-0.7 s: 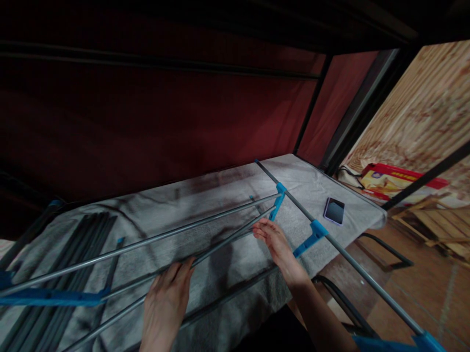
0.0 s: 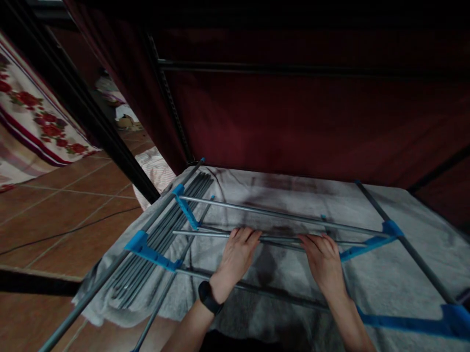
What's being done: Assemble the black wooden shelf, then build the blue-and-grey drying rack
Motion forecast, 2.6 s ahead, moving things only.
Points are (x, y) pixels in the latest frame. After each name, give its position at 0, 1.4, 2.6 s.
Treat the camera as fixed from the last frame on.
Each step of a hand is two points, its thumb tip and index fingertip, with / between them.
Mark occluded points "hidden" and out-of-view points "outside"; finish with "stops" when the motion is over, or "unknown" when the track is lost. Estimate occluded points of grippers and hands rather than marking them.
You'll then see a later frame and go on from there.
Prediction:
grey metal rod: (270, 239) (271, 227) (272, 228)
left hand: (256, 243)/(262, 235) (171, 197)/(183, 203) (175, 196)/(182, 204)
right hand: (306, 247)/(297, 237) (305, 240)/(298, 228) (202, 217)/(189, 209)

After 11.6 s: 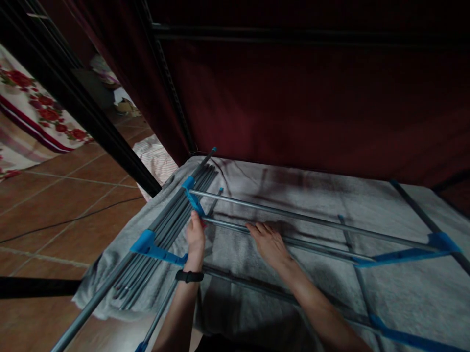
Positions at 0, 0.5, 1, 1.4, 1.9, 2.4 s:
right hand: (257, 236)/(246, 226) (251, 233)/(243, 227) (201, 227)/(198, 218) (207, 222)/(198, 220) (201, 225)/(199, 223) (202, 225)/(200, 225)

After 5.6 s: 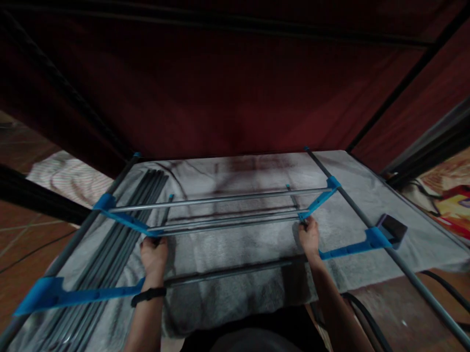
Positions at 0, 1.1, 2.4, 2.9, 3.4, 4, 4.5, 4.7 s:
left hand: (167, 238)/(161, 238) (148, 232)/(149, 231) (162, 239)/(162, 236) (163, 233)/(161, 237) (157, 241)/(155, 241) (186, 235)/(187, 229) (190, 233)/(190, 230) (190, 233)/(190, 230)

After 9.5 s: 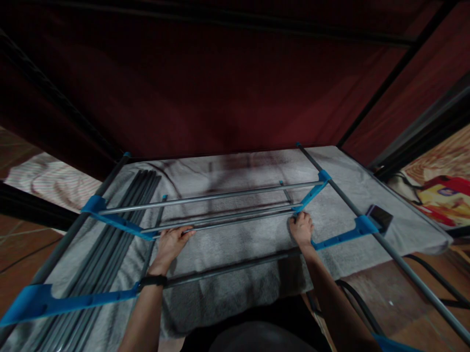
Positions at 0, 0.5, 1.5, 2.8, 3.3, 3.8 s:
right hand: (294, 220)/(299, 216) (295, 215)/(298, 213) (294, 210)/(299, 212) stops

